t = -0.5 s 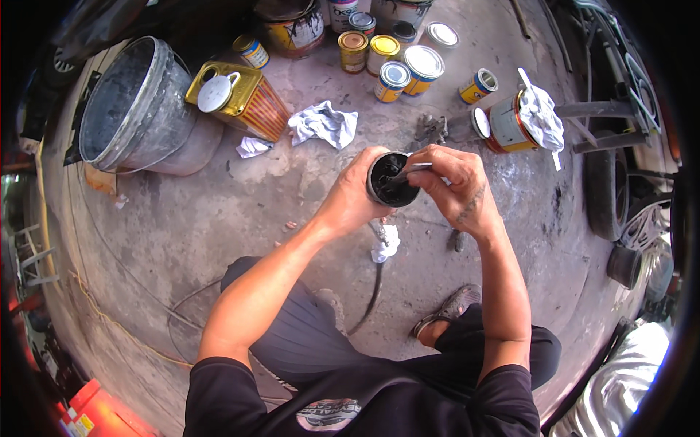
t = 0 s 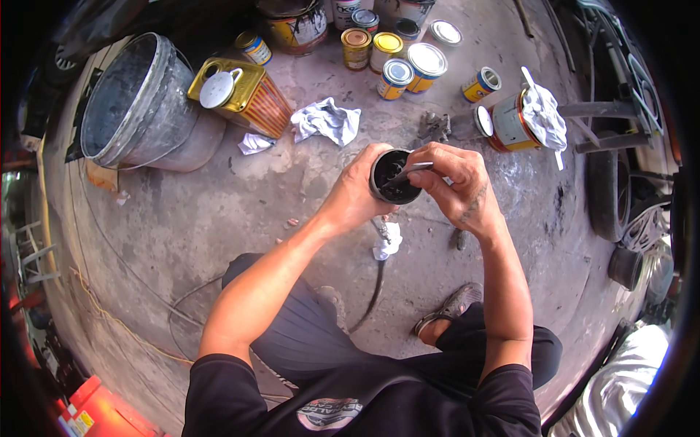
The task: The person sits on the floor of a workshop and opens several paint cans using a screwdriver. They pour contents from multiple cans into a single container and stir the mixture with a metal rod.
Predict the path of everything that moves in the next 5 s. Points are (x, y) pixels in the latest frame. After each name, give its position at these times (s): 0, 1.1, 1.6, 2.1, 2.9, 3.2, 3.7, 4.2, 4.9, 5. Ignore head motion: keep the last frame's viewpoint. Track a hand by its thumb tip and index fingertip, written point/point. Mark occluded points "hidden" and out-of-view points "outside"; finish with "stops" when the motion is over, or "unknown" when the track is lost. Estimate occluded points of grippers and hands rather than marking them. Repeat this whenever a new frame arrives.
spray gun with metal paint cup: (395, 177) (393, 177) (400, 174) (400, 176) (387, 184) (377, 210) (376, 214) (373, 215) (378, 213) (374, 209)
flat metal stirring stick: (416, 167) (420, 166) (466, 163) (463, 152) (409, 109) (388, 126) (359, 150) (339, 133) (349, 141) (365, 141)
left hand: (399, 203)/(398, 154) (401, 205)/(396, 152) (402, 201)/(398, 155) (404, 202)/(399, 157) (392, 213)/(385, 160) (384, 234)/(373, 172) (383, 235)/(375, 174) (379, 237)/(368, 174) (381, 231)/(374, 175) (377, 229)/(368, 174)
right hand: (416, 174)/(414, 166) (421, 179)/(418, 168) (489, 168)/(488, 155) (498, 146)/(497, 136) (449, 132)/(453, 124) (358, 132)/(365, 129) (384, 164)/(386, 161) (354, 164)/(348, 151) (374, 155)/(372, 153) (382, 150)/(377, 148)

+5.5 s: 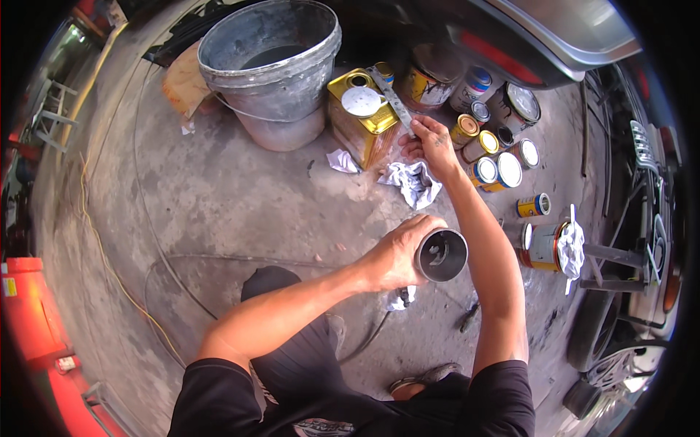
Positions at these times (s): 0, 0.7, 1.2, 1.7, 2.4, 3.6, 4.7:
spray gun with metal paint cup: (441, 255) (444, 250) (443, 237) (452, 239) (455, 242) (456, 253) (451, 315)
white round cup lid: (362, 101) (356, 99) (442, 175) (452, 233) (461, 242) (462, 253) (459, 311)
dark-handled screwdriver: (471, 311) (471, 311) (471, 311) (471, 311) (471, 311) (479, 203) hidden
left hand: (439, 273)/(449, 231) (431, 272)/(445, 230) (435, 256)/(444, 219) (438, 255)/(452, 214) (447, 266)/(460, 225) (445, 275)/(462, 231) (451, 330)/(454, 277)
right hand: (413, 122)/(406, 121) (354, 117)/(359, 88) (447, 205)/(435, 144) (455, 264)/(441, 221) (483, 263)/(494, 234) (466, 203)/(472, 203) (508, 396)/(508, 380)

